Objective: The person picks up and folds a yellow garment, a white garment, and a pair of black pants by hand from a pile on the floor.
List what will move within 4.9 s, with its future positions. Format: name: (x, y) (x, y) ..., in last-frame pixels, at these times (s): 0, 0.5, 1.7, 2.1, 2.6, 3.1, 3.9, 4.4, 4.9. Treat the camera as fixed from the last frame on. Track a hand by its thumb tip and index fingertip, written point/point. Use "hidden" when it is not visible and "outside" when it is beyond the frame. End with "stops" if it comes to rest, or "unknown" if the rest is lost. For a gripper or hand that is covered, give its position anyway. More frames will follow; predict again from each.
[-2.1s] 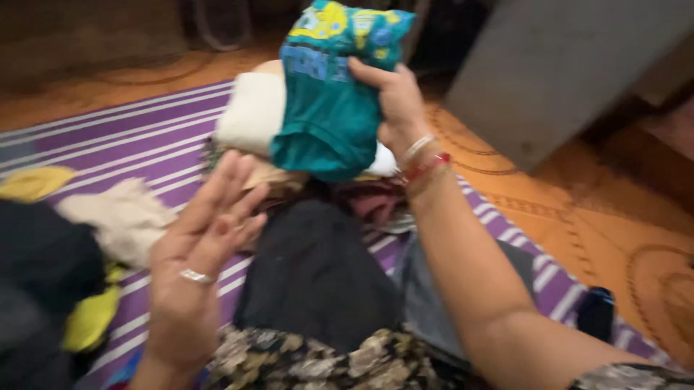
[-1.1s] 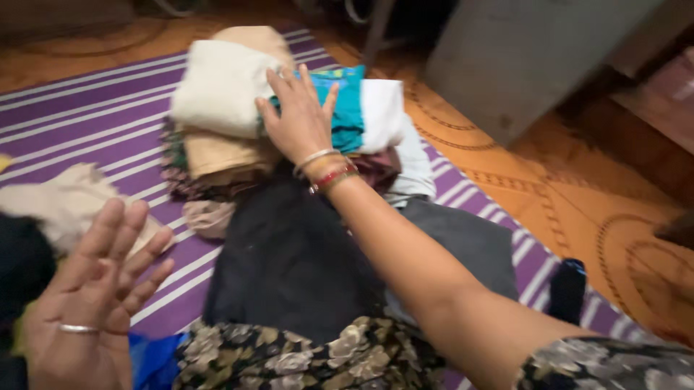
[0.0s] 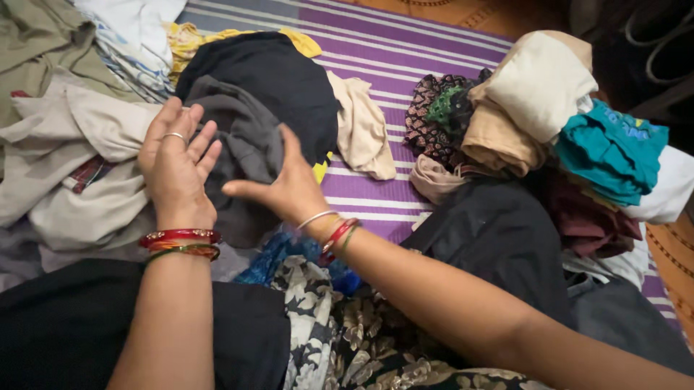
dark grey garment: (239, 146) (266, 167) (602, 138) (611, 131) stops
black pants: (276, 87) (276, 87) (276, 87) (276, 87) (276, 87) (240, 117) (219, 100) (349, 70) (245, 113)
left hand: (179, 118)/(178, 100) (187, 111)/(153, 75) (491, 221)/(451, 177) (355, 180)/(323, 150) (187, 133)/(190, 119) (210, 135)/(213, 130) (214, 129)/(234, 130) (155, 115)/(198, 104) (183, 125)/(230, 99)
right hand: (231, 190)/(283, 125) (319, 131)/(307, 131) (655, 165)/(626, 149) (538, 190)/(507, 187) (334, 113)/(310, 121) (278, 104)/(305, 79) (227, 121)/(252, 72) outside outside

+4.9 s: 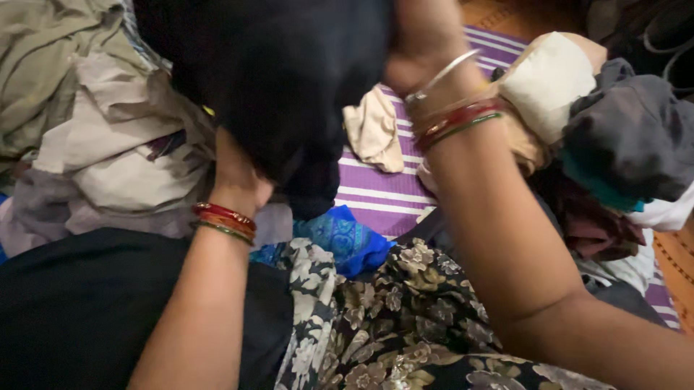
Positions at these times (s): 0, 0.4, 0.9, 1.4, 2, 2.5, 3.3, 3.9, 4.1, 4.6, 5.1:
black pants: (282, 87) (290, 94) (275, 86) (263, 80) (240, 112) (276, 150) (331, 219) (349, 171) (350, 171) (391, 186) (608, 264)
left hand: (223, 96)/(265, 76) (209, 89)/(264, 69) (215, 97)/(259, 99) (203, 107)/(243, 95) (216, 125)/(266, 114) (202, 132)/(256, 125) (314, 156)/(290, 145) (315, 144)/(264, 137) (334, 165)/(285, 147) (349, 179)/(374, 189) (561, 254)/(552, 242)
right hand: outside (379, 24)/(346, 30) unknown

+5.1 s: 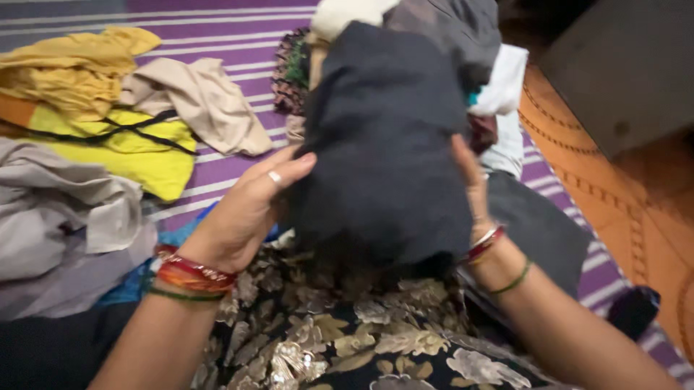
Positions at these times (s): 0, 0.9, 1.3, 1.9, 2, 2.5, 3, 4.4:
black pants: (385, 152) (509, 184) (508, 178) (524, 183) (527, 182) (501, 190) stops
cream-beige garment: (201, 103) (201, 103) (201, 103) (201, 103) (201, 103) (201, 103) (201, 103) (152, 164)
left hand: (304, 160)/(326, 151) (435, 151)/(424, 130) (421, 150)/(411, 131) (409, 150)/(399, 134) (405, 150)/(397, 133) (268, 143)/(271, 122) (60, 143)/(72, 131) (10, 142)/(69, 128)
right hand: (458, 137)/(404, 139) (549, 179)/(521, 181) (540, 170)/(564, 175) (456, 175)/(474, 156) (456, 174)/(473, 156) (291, 173)/(284, 140) (161, 145)/(159, 115) (157, 218)/(133, 209)

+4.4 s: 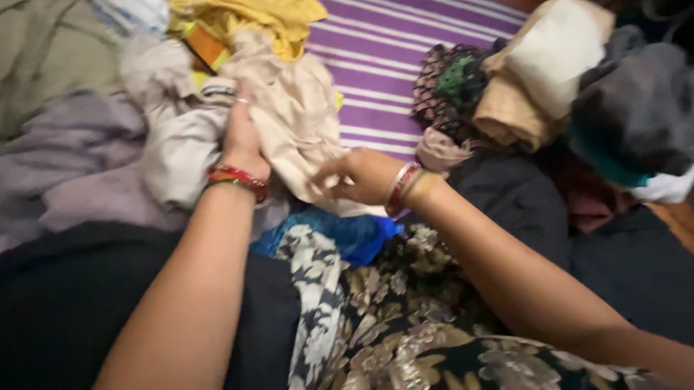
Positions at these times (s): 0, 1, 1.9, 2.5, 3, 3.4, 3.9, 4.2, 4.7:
cream-beige garment: (298, 125) (336, 35) (287, 150) (301, 117) (289, 103) (282, 103) (301, 104) (279, 88) (352, 104)
left hand: (246, 80)/(281, 79) (215, 40)/(181, 10) (258, 73)/(261, 52) (231, 55)/(203, 18) (336, 111)/(332, 111) (321, 90)/(321, 96) (340, 126)/(335, 103) (358, 121)/(368, 104) (321, 111)/(311, 78)
right hand: (335, 189)/(315, 172) outside (336, 153)/(341, 135) (342, 152)/(346, 132) (349, 146)/(351, 85) (329, 137)/(334, 111) (364, 118)/(369, 105) (331, 120)/(325, 121) (338, 91)/(332, 91)

